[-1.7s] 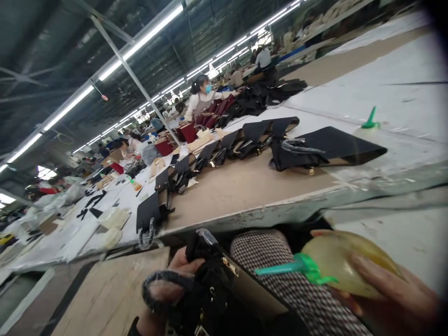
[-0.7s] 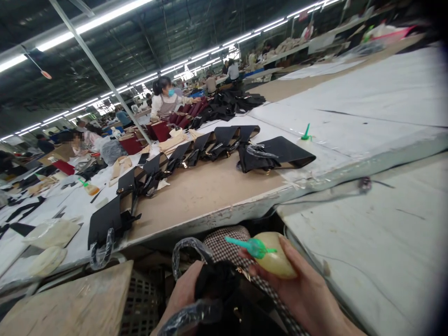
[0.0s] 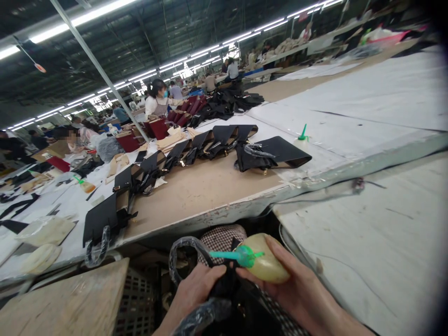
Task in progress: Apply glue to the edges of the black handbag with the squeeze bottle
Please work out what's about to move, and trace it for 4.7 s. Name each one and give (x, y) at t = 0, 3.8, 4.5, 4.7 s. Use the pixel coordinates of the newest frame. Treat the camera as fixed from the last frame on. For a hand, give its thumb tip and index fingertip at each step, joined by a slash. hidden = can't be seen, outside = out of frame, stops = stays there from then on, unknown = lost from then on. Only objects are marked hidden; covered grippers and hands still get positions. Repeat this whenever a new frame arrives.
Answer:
yellow glue squeeze bottle with green nozzle: (263, 259) (248, 282) (256, 259) (259, 258)
black handbag with wrapped handles: (227, 306) (181, 325) (193, 325) (198, 318)
left hand: (220, 294)/(225, 271) (182, 271)/(183, 273) (193, 279)/(196, 267) (197, 275)/(201, 263)
right hand: (264, 240)/(248, 241) (243, 300)/(242, 252) (248, 263)/(250, 238) (251, 261)/(253, 239)

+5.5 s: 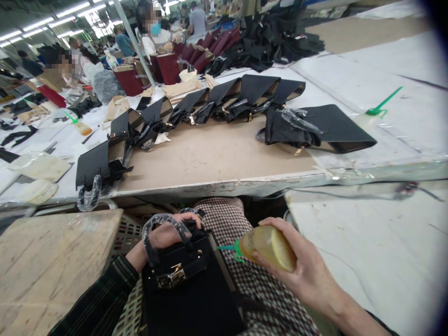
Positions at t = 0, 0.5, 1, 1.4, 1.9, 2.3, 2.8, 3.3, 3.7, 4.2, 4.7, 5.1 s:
yellow glue squeeze bottle with green nozzle: (266, 247) (258, 241) (260, 245) (269, 257) (271, 258) (264, 253) (279, 281) (301, 286) (285, 287) (283, 277) (289, 269) (280, 252)
black handbag with wrapped handles: (189, 285) (189, 286) (189, 292) (189, 293) (190, 294) (190, 295) (189, 302) (190, 303) (191, 304) (191, 304) (183, 294) (186, 273)
left hand: (194, 240)/(199, 230) (195, 241)/(199, 230) (195, 243)/(198, 233) (196, 243)/(198, 233) (197, 243)/(199, 234) (197, 244)/(199, 234) (197, 245)/(198, 235) (197, 245)/(198, 235) (197, 246)/(198, 236) (197, 247)/(198, 236) (185, 243)/(185, 233) (179, 255)/(193, 250)
right hand: (255, 248)/(261, 224) (249, 246)/(255, 221) (251, 249)/(257, 222) (256, 258)/(259, 234) (259, 262)/(263, 235) (255, 257)/(260, 230) (273, 283)/(267, 252) (285, 285)/(288, 254) (272, 289)/(273, 258) (271, 280)/(273, 250) (278, 268)/(280, 245) (270, 251)/(276, 233)

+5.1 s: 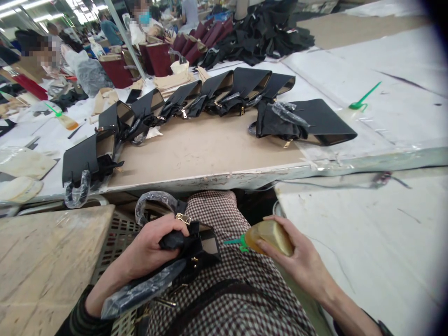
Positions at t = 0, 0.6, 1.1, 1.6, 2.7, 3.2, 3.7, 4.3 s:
yellow glue squeeze bottle with green nozzle: (268, 238) (243, 231) (245, 235) (245, 240) (253, 255) (260, 272) (262, 268) (266, 266)
black handbag with wrapped handles: (178, 261) (187, 274) (186, 275) (188, 282) stops
left hand: (171, 245)/(185, 239) (173, 291)/(188, 294) (174, 287)/(188, 291) (177, 308)/(193, 313) (182, 310)/(196, 320) (180, 307)/(195, 316) stops
right hand: (259, 238)/(265, 221) (236, 232)/(237, 215) (238, 234)/(240, 219) (240, 238)/(241, 228) (247, 250)/(247, 248) (253, 264)/(251, 263) (256, 261)/(255, 255) (258, 258)/(258, 255)

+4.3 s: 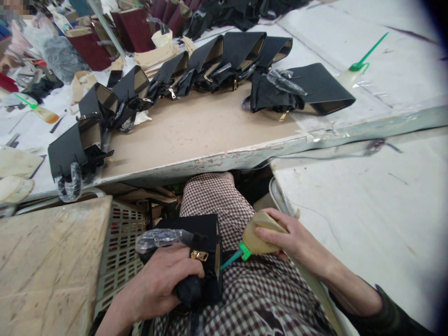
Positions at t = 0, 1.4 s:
yellow glue squeeze bottle with green nozzle: (262, 234) (294, 224)
black handbag with wrapped handles: (190, 256) (141, 215)
left hand: (184, 277)/(200, 283) (103, 226)/(103, 216)
right hand: (254, 228)/(254, 226) (304, 213)/(286, 210)

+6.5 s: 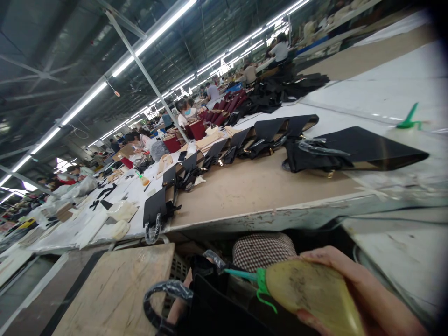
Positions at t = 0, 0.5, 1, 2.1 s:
yellow glue squeeze bottle with green nozzle: (308, 292) (316, 288) (322, 284) (319, 272)
black handbag with wrapped handles: (217, 308) (228, 315) (239, 322) (243, 323)

